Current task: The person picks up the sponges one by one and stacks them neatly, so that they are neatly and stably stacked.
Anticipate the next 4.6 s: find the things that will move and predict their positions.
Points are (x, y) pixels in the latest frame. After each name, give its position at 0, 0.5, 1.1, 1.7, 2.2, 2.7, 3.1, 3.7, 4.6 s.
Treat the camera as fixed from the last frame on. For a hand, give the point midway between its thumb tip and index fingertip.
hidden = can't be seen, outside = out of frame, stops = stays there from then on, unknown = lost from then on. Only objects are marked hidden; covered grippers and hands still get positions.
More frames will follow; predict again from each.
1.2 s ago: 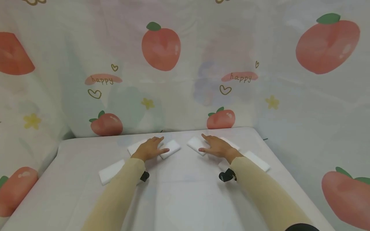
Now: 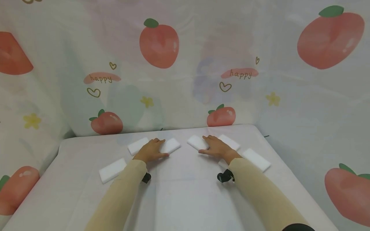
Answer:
white rectangular sponge: (170, 147) (170, 147) (170, 147) (170, 147) (171, 148) (173, 149) (176, 151) (181, 157) (183, 161)
left hand: (173, 148) (174, 148) (174, 148) (174, 149) (175, 150) (177, 150) (180, 152) (184, 158) (187, 161)

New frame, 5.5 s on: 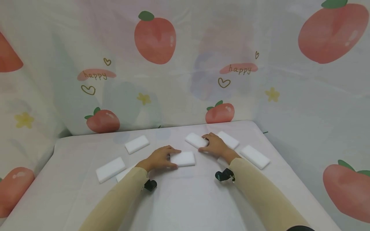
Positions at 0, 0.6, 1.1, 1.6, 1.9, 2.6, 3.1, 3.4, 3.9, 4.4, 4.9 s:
white rectangular sponge: (197, 141) (197, 141) (197, 141) (196, 141) (196, 141) (197, 141) (198, 143) (198, 144) (197, 146) (194, 147) (191, 150)

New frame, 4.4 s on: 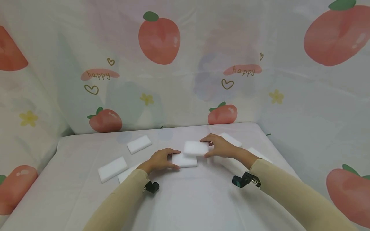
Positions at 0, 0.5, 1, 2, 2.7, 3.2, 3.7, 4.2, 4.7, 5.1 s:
white rectangular sponge: (197, 148) (194, 151) (190, 152) (186, 156) stops
right hand: (208, 149) (206, 151) (203, 152) (198, 156) stops

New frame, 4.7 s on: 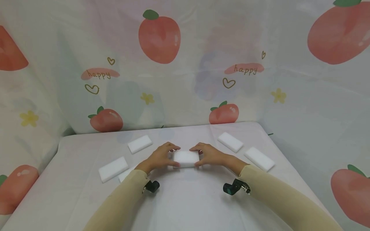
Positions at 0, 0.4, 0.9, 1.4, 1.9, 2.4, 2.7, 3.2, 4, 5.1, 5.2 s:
right hand: (198, 158) (199, 158) (199, 158) (207, 154) (216, 145) (231, 136) (237, 137) (240, 140) stops

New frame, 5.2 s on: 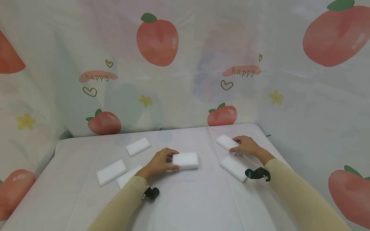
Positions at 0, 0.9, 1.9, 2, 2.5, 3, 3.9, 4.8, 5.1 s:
white rectangular sponge: (228, 144) (229, 144) (225, 144) (224, 144) (220, 144) (217, 145) (209, 147) (198, 150) (196, 151)
right hand: (238, 144) (237, 144) (233, 144) (233, 144) (229, 144) (226, 146) (218, 148) (207, 151) (205, 151)

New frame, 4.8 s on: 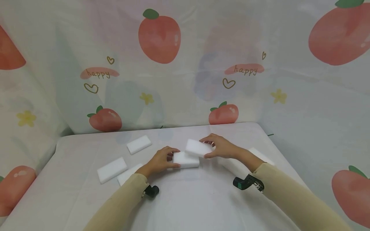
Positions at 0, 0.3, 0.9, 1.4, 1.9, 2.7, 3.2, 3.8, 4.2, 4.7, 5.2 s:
white rectangular sponge: (199, 148) (197, 149) (192, 151) (188, 153) stops
right hand: (208, 149) (206, 150) (202, 151) (198, 153) (196, 153) (196, 154) (195, 155) (195, 155) (195, 155) (197, 154) (205, 152)

